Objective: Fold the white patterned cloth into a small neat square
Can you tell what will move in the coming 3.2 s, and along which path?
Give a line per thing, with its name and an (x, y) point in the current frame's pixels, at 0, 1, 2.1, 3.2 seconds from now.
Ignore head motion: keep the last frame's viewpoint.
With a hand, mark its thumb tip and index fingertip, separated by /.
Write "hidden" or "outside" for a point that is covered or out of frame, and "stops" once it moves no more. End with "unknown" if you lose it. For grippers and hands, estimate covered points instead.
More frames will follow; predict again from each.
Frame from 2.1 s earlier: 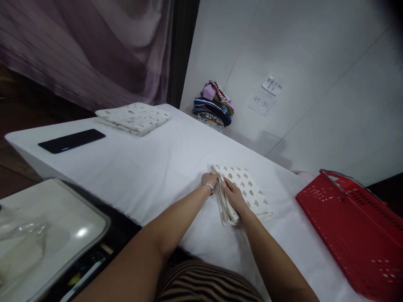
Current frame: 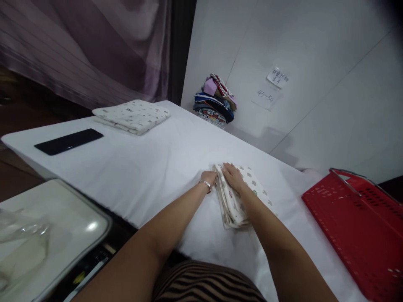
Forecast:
left hand: (217, 169)/(217, 175) (227, 176)/(227, 172) (221, 172)/(218, 162) (229, 186)/(222, 187)
right hand: (223, 170)/(223, 165) (222, 187)/(219, 176) (264, 198)/(264, 192) (264, 185)/(261, 188)

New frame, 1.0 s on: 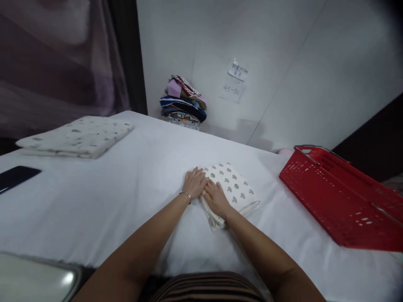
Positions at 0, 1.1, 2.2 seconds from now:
white cloth with gray mushroom-like print: (229, 192) (220, 191) (225, 190)
left hand: (207, 178)/(207, 174) (200, 176)/(195, 166) (210, 189)/(204, 192)
right hand: (203, 192)/(199, 181) (246, 190)/(245, 184) (243, 177)/(242, 181)

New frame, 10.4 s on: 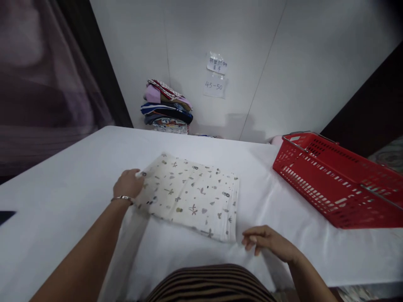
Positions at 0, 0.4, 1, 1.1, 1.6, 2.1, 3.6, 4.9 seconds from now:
white cloth with small mixed prints: (189, 196) (187, 197) (185, 201) (185, 202) (184, 212) (187, 211) (214, 172) (232, 188)
left hand: (144, 175)/(143, 171) (156, 198)/(157, 197) (164, 208)/(166, 209) (168, 206)/(170, 206) (158, 213)/(163, 209) (160, 211)/(163, 207) (160, 148)/(157, 153) (163, 189)/(161, 170)
right hand: (251, 233)/(244, 234) (228, 177)/(226, 173) (217, 182)/(213, 184) (209, 195)/(205, 198) (213, 178)/(210, 177) (222, 172)/(222, 174) (284, 155)/(275, 153) unknown

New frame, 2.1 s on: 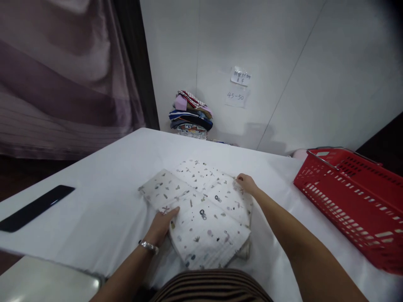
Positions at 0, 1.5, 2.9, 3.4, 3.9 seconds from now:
white cloth with small mixed prints: (201, 211) (232, 177) (251, 195) (223, 202) (200, 204)
left hand: (179, 207)/(181, 203) (185, 150)/(182, 154) (187, 186)/(187, 168) unknown
right hand: (238, 180)/(238, 182) (309, 169)/(299, 166) unknown

